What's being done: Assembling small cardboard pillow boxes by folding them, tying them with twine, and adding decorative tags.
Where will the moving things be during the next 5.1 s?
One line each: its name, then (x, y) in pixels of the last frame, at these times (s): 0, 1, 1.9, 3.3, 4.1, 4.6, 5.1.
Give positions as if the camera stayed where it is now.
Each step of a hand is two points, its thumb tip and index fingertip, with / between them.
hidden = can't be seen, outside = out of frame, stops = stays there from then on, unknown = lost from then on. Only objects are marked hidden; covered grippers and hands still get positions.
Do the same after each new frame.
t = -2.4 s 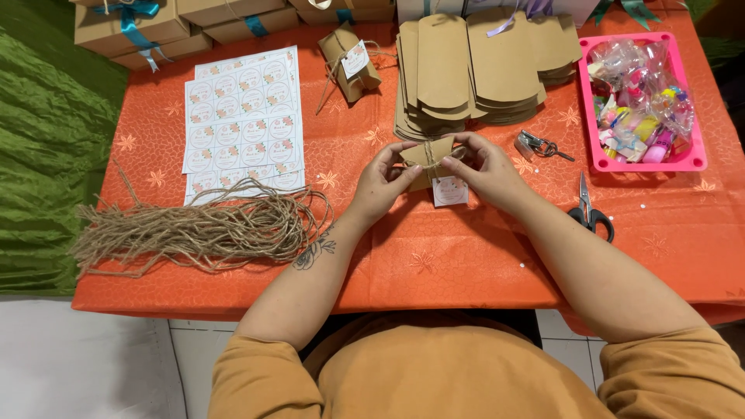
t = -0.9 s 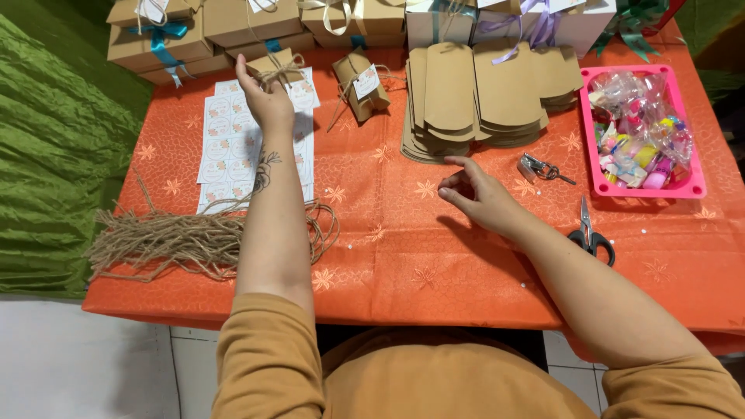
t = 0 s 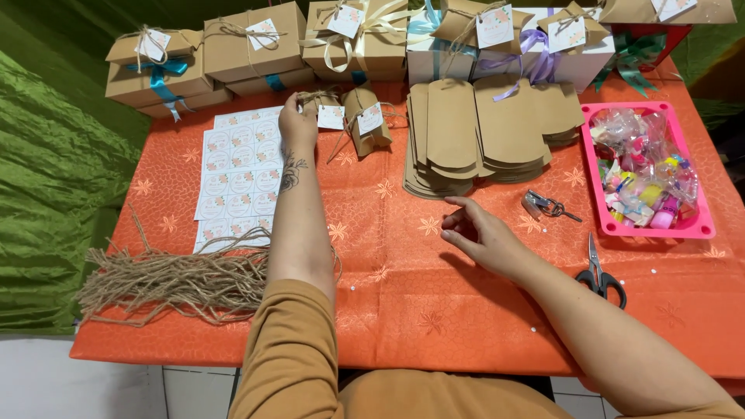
plain kraft pillow box: (451, 125) (451, 125) (451, 125) (429, 201) (444, 208) (441, 215) (447, 222)
left hand: (308, 109)/(295, 94) (297, 129)/(277, 118) (398, 170)/(388, 149) (419, 224)/(428, 163) (463, 248)/(450, 179) (452, 232)/(442, 180) (462, 242)/(451, 188)
right hand: (443, 235)/(446, 201) (440, 235)/(444, 203) (439, 257)/(435, 232) (427, 252)/(449, 192) (443, 253)/(471, 191) (439, 255)/(469, 192) (436, 262)/(475, 203)

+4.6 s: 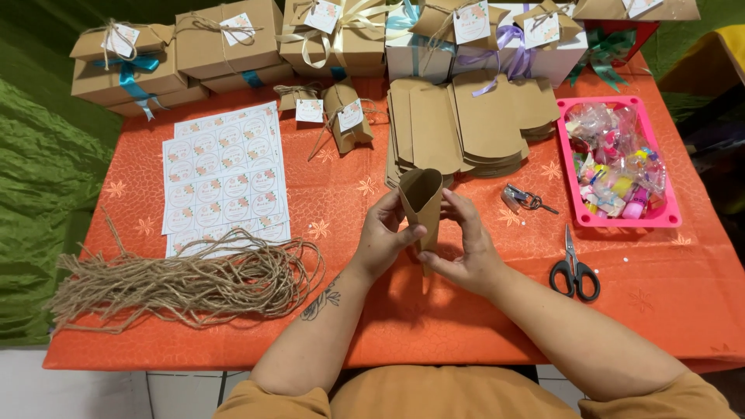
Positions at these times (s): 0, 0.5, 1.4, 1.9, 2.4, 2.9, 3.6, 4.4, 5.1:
plain kraft pillow box: (423, 212) (429, 219) (432, 224) (422, 246) (425, 236) (431, 224) (433, 232) (420, 217) (429, 210)
left hand: (433, 230)/(422, 177) (443, 239)/(431, 185) (448, 250)/(438, 186) (420, 230)/(450, 221) (430, 231)/(443, 208) (460, 251)/(434, 186) (410, 198)/(429, 184) (401, 200)/(426, 176) (424, 216)/(432, 182)
right hand: (421, 252)/(448, 189) (418, 259)/(454, 200) (419, 262)/(433, 211) (452, 233)/(451, 202) (450, 229)/(444, 221) (455, 236)/(454, 226) (472, 196)/(466, 189) (420, 238)/(431, 198) (427, 243)/(443, 198)

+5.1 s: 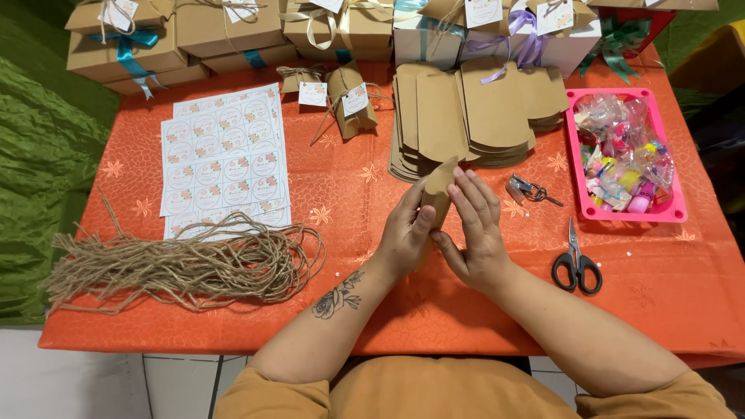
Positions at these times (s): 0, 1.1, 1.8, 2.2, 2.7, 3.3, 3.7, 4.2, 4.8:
plain kraft pillow box: (435, 198) (438, 203) (440, 203) (440, 203) (440, 203) (440, 202) (427, 237) (432, 191) (419, 190)
left hand: (432, 204)/(439, 170) (444, 214)/(444, 169) (452, 222)/(451, 210) (455, 224)/(453, 213) (455, 222)/(449, 204) (444, 211)/(446, 170) (418, 186)/(466, 209) (374, 201)/(415, 154) (444, 219)/(409, 165)
right hand: (433, 231)/(451, 186) (456, 215)/(457, 204) (457, 218)/(465, 211) (458, 216)/(463, 211) (458, 216)/(459, 211) (459, 207)/(454, 195) (468, 191)/(458, 191) (465, 171)/(453, 180) (444, 193)/(433, 192)

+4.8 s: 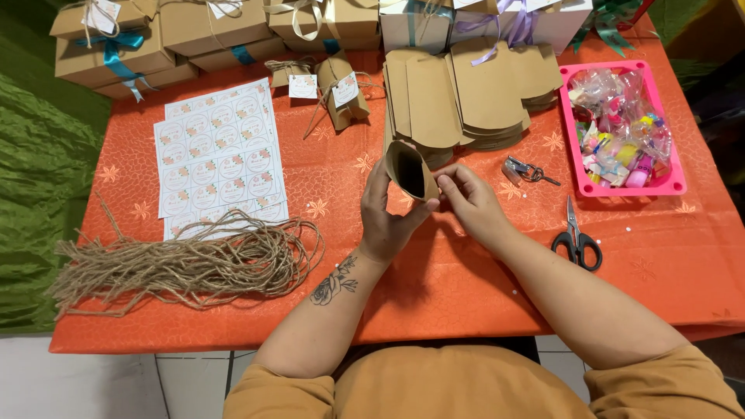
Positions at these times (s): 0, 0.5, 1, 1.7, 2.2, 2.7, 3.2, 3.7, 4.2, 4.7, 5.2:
plain kraft pillow box: (412, 176) (417, 173) (434, 188) (429, 180) (418, 179) (417, 178) (409, 192) (415, 180) (435, 187) (431, 195) (431, 198)
green snack packet: hidden hidden hidden (511, 103) (428, 167) (422, 163) hidden hidden hidden hidden hidden
left hand: (438, 203)/(400, 151) (435, 196)/(404, 152) (453, 215)/(425, 157) (449, 207)/(417, 153) (442, 200)/(399, 152) (439, 196)/(397, 152) (446, 213)/(387, 158) (437, 195)/(394, 146) (441, 200)/(429, 175) (446, 221)/(438, 153) (443, 218)/(436, 157)
right hand: (438, 178)/(427, 178) (512, 141)/(501, 131) (586, 109)/(615, 128) (522, 100)/(529, 94) (442, 165)/(444, 170) (425, 191)/(434, 170) (438, 228)/(474, 175) (428, 195)/(446, 156) (430, 206)/(452, 149) (421, 227)/(447, 165) (415, 237)/(447, 173)

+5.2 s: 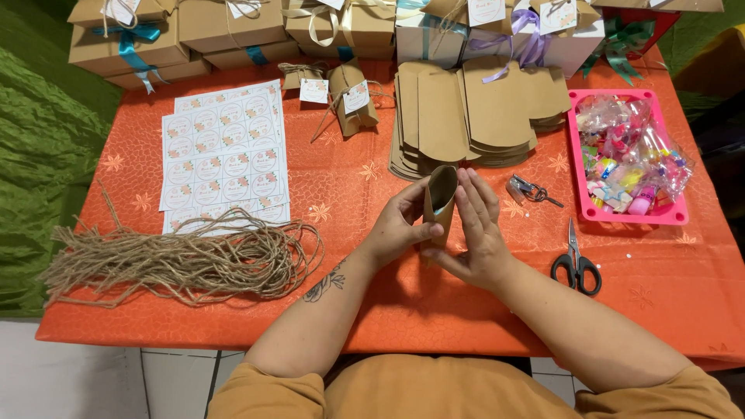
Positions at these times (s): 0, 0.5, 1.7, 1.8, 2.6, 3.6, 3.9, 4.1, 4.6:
plain kraft pillow box: (438, 211) (441, 216) (440, 216) (438, 216) (439, 222) (441, 217) (445, 207) (448, 207) (442, 234)
left hand: (448, 232)/(445, 171) (456, 245)/(458, 178) (459, 246)/(445, 179) (465, 242)/(441, 175) (442, 213)/(421, 215) (430, 204)/(457, 188) (449, 215)/(454, 181) (455, 220)/(455, 184) (442, 209)/(473, 200)
right hand: (418, 249)/(456, 187) (433, 242)/(442, 204) (455, 234)/(447, 205) (455, 236)/(450, 196) (465, 223)/(467, 209) (457, 212)/(461, 186) (459, 216)/(458, 199) (459, 217)/(462, 203) (453, 222)/(456, 196)

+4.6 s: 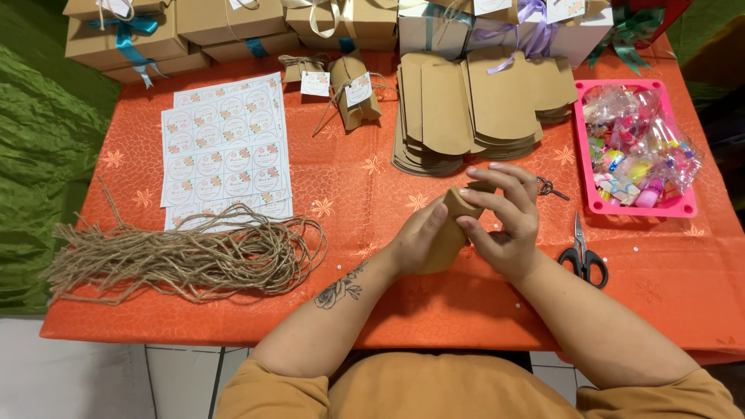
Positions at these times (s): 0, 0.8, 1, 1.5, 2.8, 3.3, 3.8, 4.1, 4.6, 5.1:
plain kraft pillow box: (449, 228) (432, 227) (425, 234) (427, 231) (430, 232) (436, 236) (436, 236) (436, 236) (429, 239) (435, 246)
single strand of twine: hidden hidden hidden hidden hidden (504, 122) (527, 91) (462, 176) (435, 190) (443, 203)
left hand: (448, 203)/(479, 193) (293, 172)/(324, 137) (207, 206)/(204, 171) (285, 255)/(277, 242) unknown
right hand: (459, 216)/(462, 190) (444, 210)/(453, 178) (425, 249)/(419, 203) (425, 246)/(422, 203) (431, 235)/(428, 183) (464, 198)/(459, 181) (652, 111)/(649, 115) (549, 172)/(553, 176) (448, 244)/(444, 214) (454, 260)/(452, 222)

